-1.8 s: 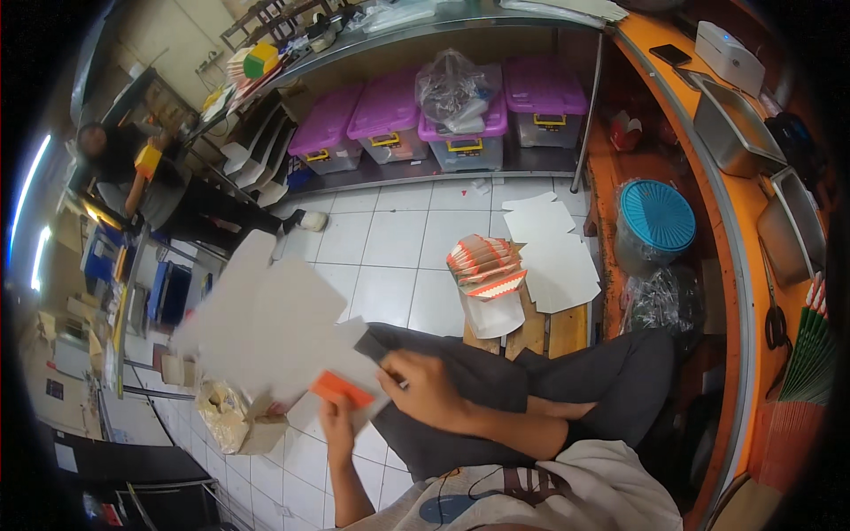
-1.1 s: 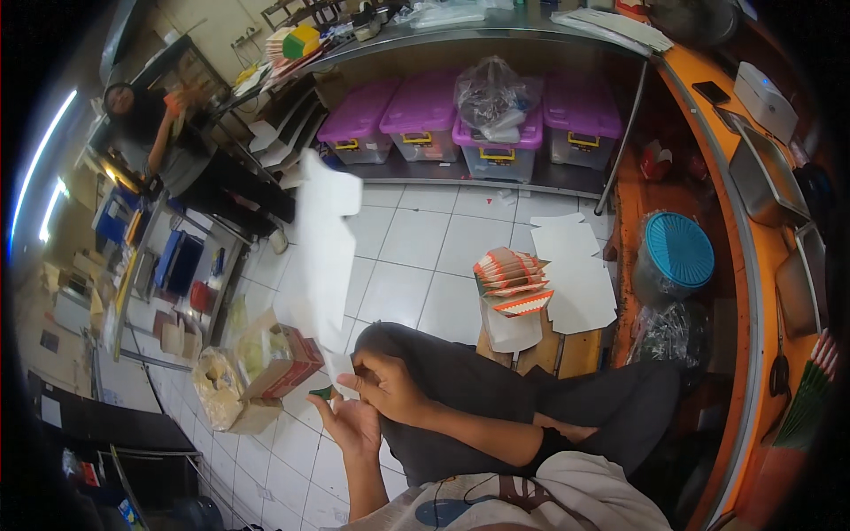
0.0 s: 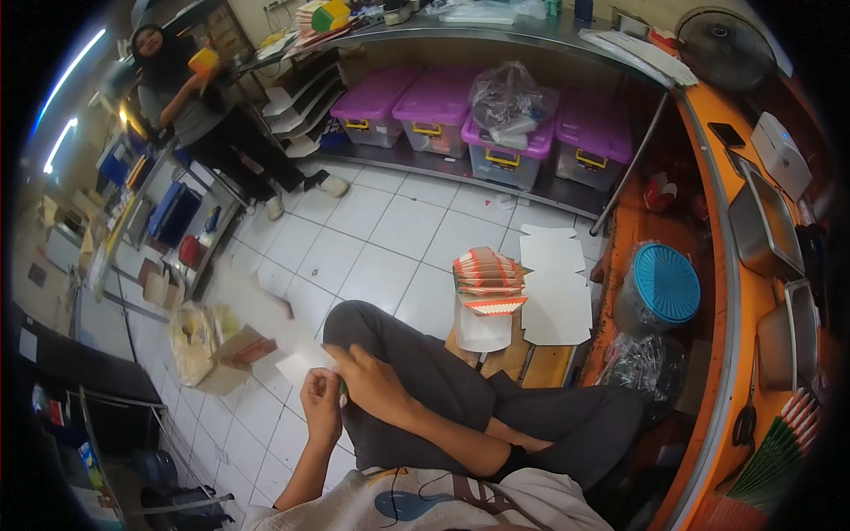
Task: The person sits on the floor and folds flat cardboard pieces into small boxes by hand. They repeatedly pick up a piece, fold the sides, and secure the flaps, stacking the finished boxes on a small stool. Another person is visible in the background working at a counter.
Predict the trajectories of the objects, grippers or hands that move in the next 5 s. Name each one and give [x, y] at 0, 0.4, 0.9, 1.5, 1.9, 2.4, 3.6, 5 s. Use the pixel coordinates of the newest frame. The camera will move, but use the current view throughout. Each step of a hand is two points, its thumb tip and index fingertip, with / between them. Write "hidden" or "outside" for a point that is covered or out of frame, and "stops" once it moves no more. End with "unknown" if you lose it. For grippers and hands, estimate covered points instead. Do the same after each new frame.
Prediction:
white cardboard box blank with orange and green print: [286, 335] [324, 319] [336, 322] [331, 324] [367, 303] [326, 313] [317, 336] [325, 347]
left hand: [333, 374]/[334, 377] [346, 360]/[352, 369] [367, 379]/[364, 367] [370, 395]/[364, 381] [358, 393]/[341, 359] [381, 402]/[354, 370] [364, 339]/[368, 332] [370, 368]/[360, 348]
right hand: [344, 374]/[331, 350] [357, 356]/[359, 341] [367, 348]/[373, 332] [366, 375]/[371, 358] [350, 397]/[354, 366] [374, 363]/[378, 361] [406, 349]/[414, 353] [386, 374]/[398, 374]

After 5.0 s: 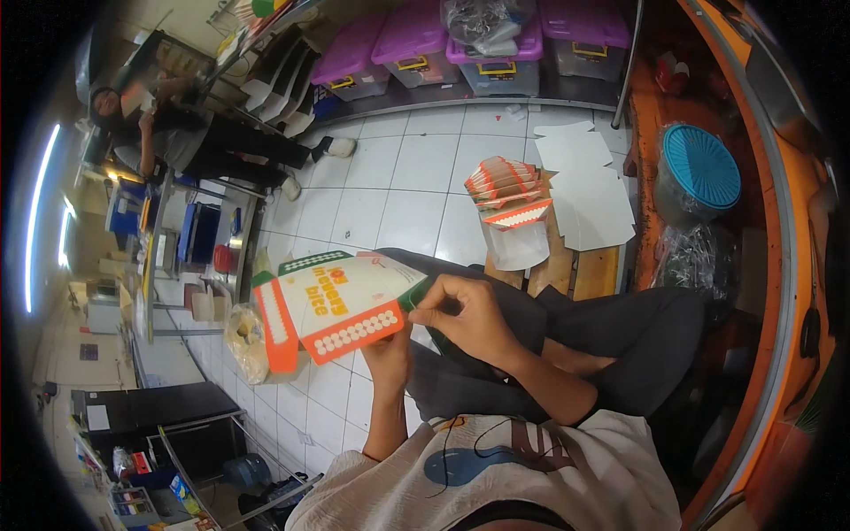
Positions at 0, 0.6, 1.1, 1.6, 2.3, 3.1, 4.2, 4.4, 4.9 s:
white cardboard box blank with orange and green print: [352, 305] [381, 318] [328, 284] [445, 229] [335, 290] [381, 262] [370, 239] [362, 242] [374, 249]
left hand: [405, 314]/[391, 296] [391, 329]/[380, 310] [360, 316]/[359, 301] [397, 323]/[382, 304] [378, 318]/[376, 307] [378, 310]/[381, 309] [383, 303]/[382, 301] [383, 305]/[386, 305] [386, 303]/[387, 310]
right hand: [417, 317]/[431, 314] [428, 303]/[431, 276] [400, 330]/[399, 319] [409, 277]/[415, 268] [395, 298]/[399, 293] [400, 285]/[406, 287] [386, 292]/[394, 290] stops

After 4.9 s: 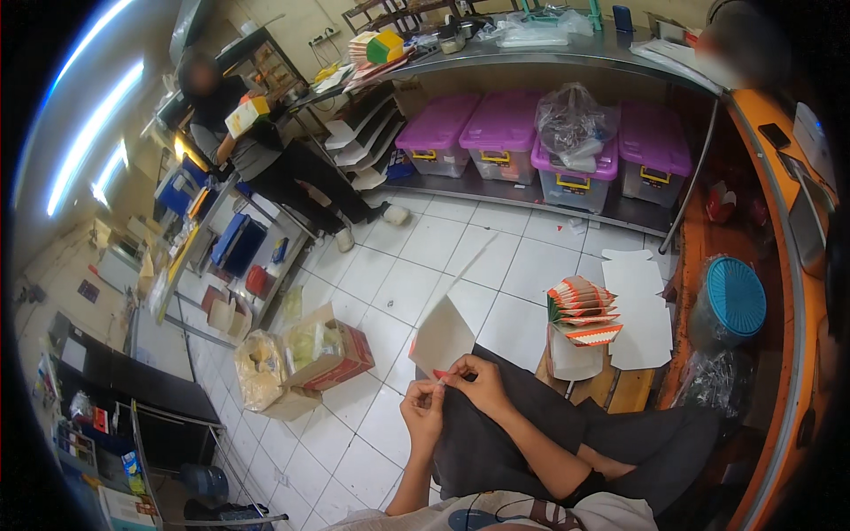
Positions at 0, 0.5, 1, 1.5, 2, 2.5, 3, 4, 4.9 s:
white cardboard box blank with orange and green print: [442, 332] [448, 330] [447, 329] [448, 341] [439, 352] [421, 355] [467, 356] [478, 357] [464, 379]
left hand: [441, 385]/[440, 391] [446, 382]/[445, 386] [446, 380]/[444, 381] [455, 388]/[452, 389] [461, 398]/[453, 399] [419, 383]/[407, 366] [423, 387]/[420, 377] [417, 381]/[426, 386] [448, 406]/[439, 371]
right hand: [445, 378]/[449, 373] [449, 377]/[449, 372] [452, 372]/[450, 373] [456, 383]/[456, 380] [452, 388]/[453, 387] [439, 395]/[440, 376] [437, 362]/[444, 360] [437, 371]/[436, 372] [440, 405]/[428, 398]

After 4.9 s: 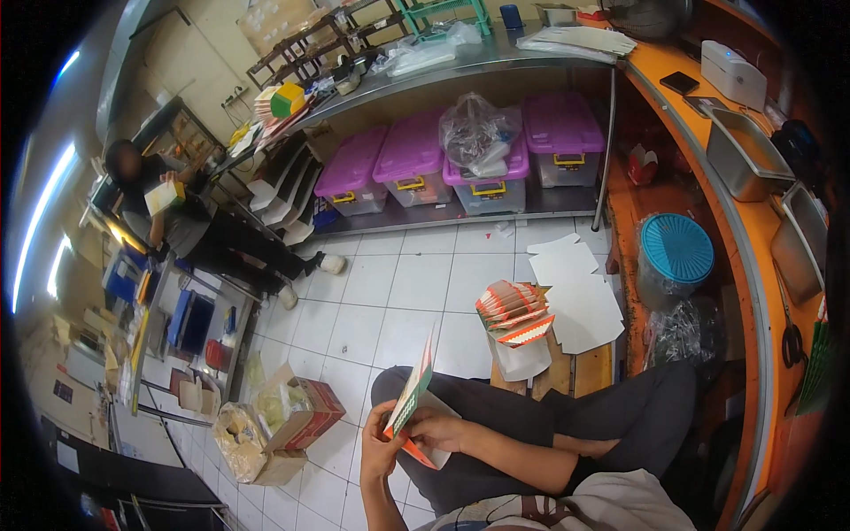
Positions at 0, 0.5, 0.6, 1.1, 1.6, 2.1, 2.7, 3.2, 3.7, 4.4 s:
white cardboard box blank with orange and green print: [420, 405] [422, 405] [416, 418] [453, 423] [487, 412] [436, 429] [454, 476] [454, 458] [408, 416] [405, 436]
left hand: [411, 434]/[394, 404] [413, 431]/[395, 405] [400, 431]/[382, 410] [436, 438]/[428, 425] [467, 430]/[448, 400] [393, 411]/[402, 403] [439, 413]/[441, 404] [417, 409]/[418, 393] [377, 411]/[377, 409] [396, 416]/[395, 412]
right hand: [405, 434]/[392, 431] [407, 434]/[406, 422] [409, 432]/[412, 415] [518, 373]/[476, 367] [474, 372]/[483, 351] [466, 388]/[469, 390] [450, 443]/[455, 437] [457, 417]/[464, 414] [416, 413]/[427, 415] [411, 412]/[424, 412]

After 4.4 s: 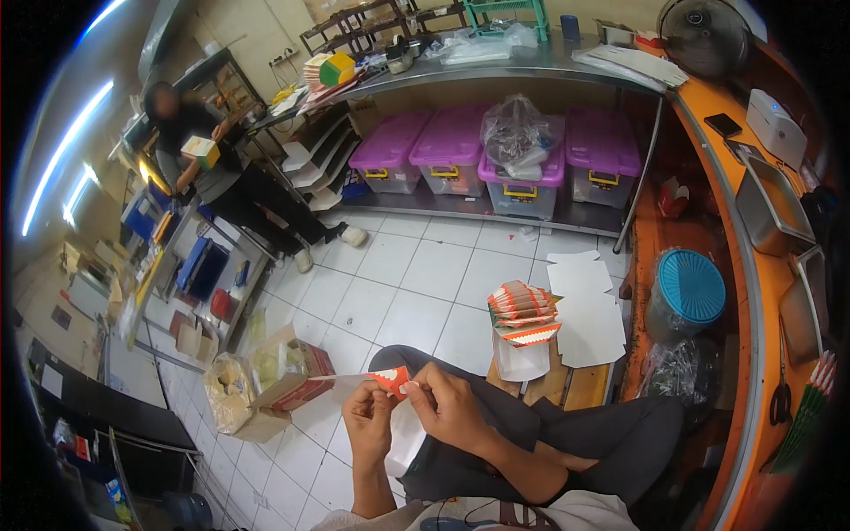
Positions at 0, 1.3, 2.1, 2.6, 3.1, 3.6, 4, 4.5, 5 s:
white cardboard box blank with orange and green print: [396, 412] [403, 423] [397, 423] [405, 417] [418, 413] [448, 393] [434, 428] [407, 472] [426, 464]
left hand: [391, 391]/[390, 386] [407, 391]/[404, 382] [405, 403]/[403, 399] [417, 402]/[415, 396] [426, 396]/[421, 390] [443, 405]/[448, 383] [401, 397]/[398, 383] [421, 430]/[415, 431] [419, 421]/[421, 421]
right hand: [407, 389]/[420, 391] [417, 385]/[426, 389] [418, 396]/[429, 400] [427, 393]/[436, 396] [433, 389]/[444, 394] [444, 381]/[466, 373] [458, 393]/[468, 381] [444, 427]/[421, 409] [461, 416]/[447, 418]

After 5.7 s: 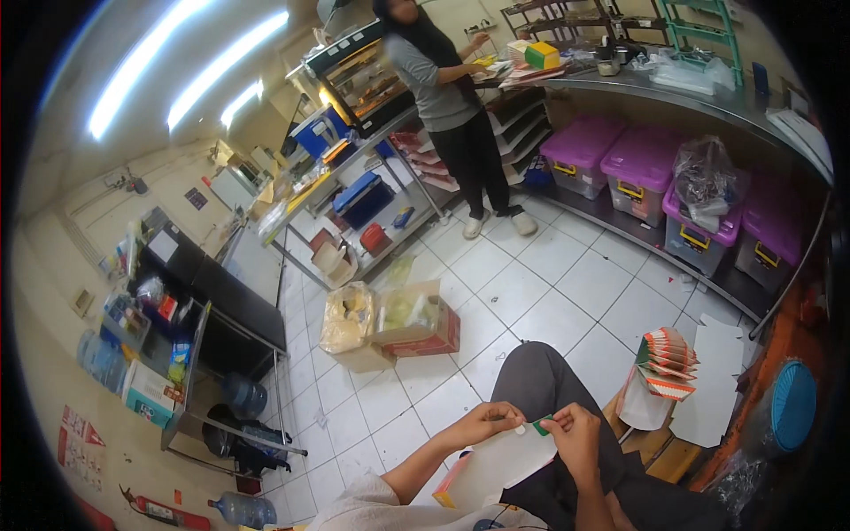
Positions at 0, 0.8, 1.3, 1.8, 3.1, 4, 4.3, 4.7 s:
white cardboard box blank with orange and green print: [497, 466] [538, 421] [573, 416] [574, 413] [572, 416] [587, 394] [595, 382] [575, 404]
left hand: [521, 420]/[519, 428] [533, 383]/[530, 388] [557, 377]/[559, 387] [579, 372]/[578, 383] [586, 371]/[582, 379] [580, 371]/[585, 368] [585, 387]/[584, 384] [568, 399]/[555, 405]
right hand: [545, 423]/[559, 419] [568, 394]/[570, 396] [590, 383]/[592, 369] [606, 379]/[613, 365] [591, 377]/[603, 371] [602, 373]/[603, 362] [583, 378]/[587, 368] [577, 395]/[584, 377]

